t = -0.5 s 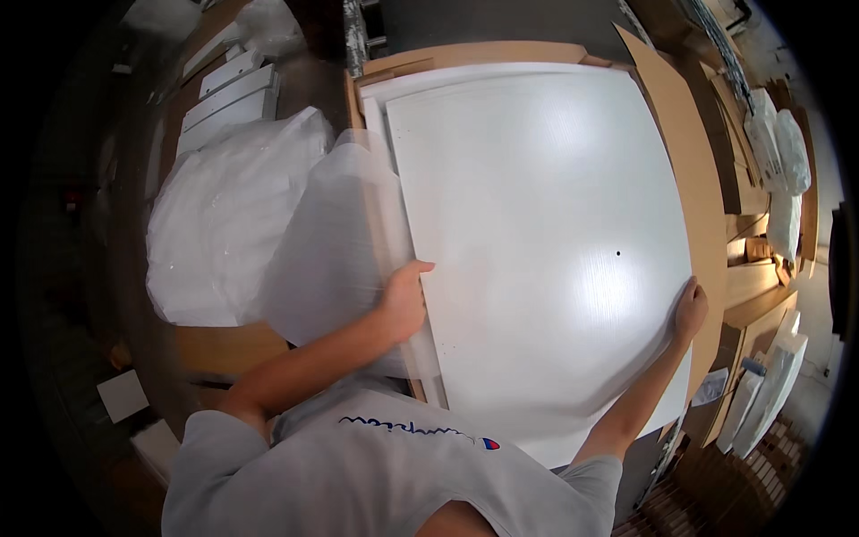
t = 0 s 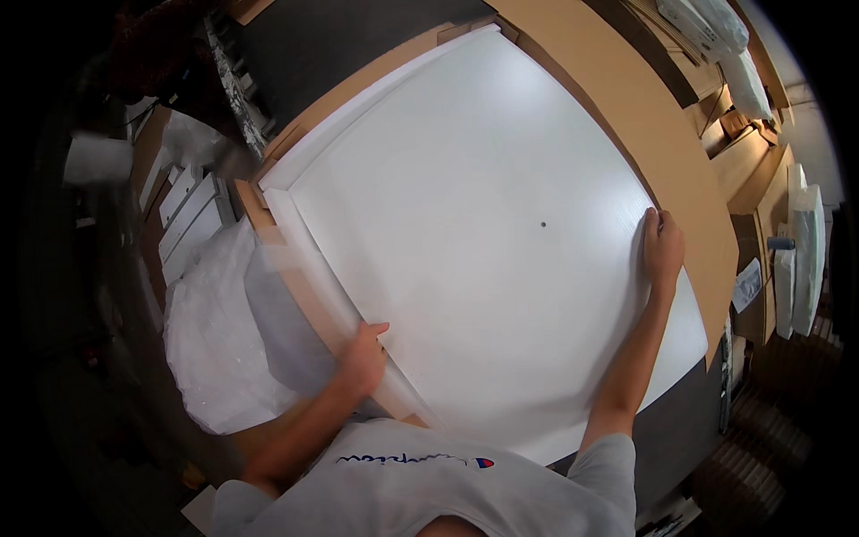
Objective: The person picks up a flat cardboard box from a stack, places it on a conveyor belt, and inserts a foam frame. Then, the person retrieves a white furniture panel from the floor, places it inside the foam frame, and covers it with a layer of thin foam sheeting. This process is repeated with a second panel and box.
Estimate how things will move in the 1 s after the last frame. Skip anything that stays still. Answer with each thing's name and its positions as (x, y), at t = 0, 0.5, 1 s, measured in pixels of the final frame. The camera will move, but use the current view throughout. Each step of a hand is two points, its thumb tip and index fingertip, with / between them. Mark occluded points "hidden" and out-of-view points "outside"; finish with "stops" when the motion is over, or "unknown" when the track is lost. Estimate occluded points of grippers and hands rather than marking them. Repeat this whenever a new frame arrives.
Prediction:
large white furniture panel: (476, 242) (495, 220) (518, 246)
left hand: (379, 336)/(384, 331) (452, 339)/(448, 271) (483, 306)/(494, 265)
right hand: (651, 210)/(656, 219) (633, 210)/(639, 219) (559, 234)/(581, 217)

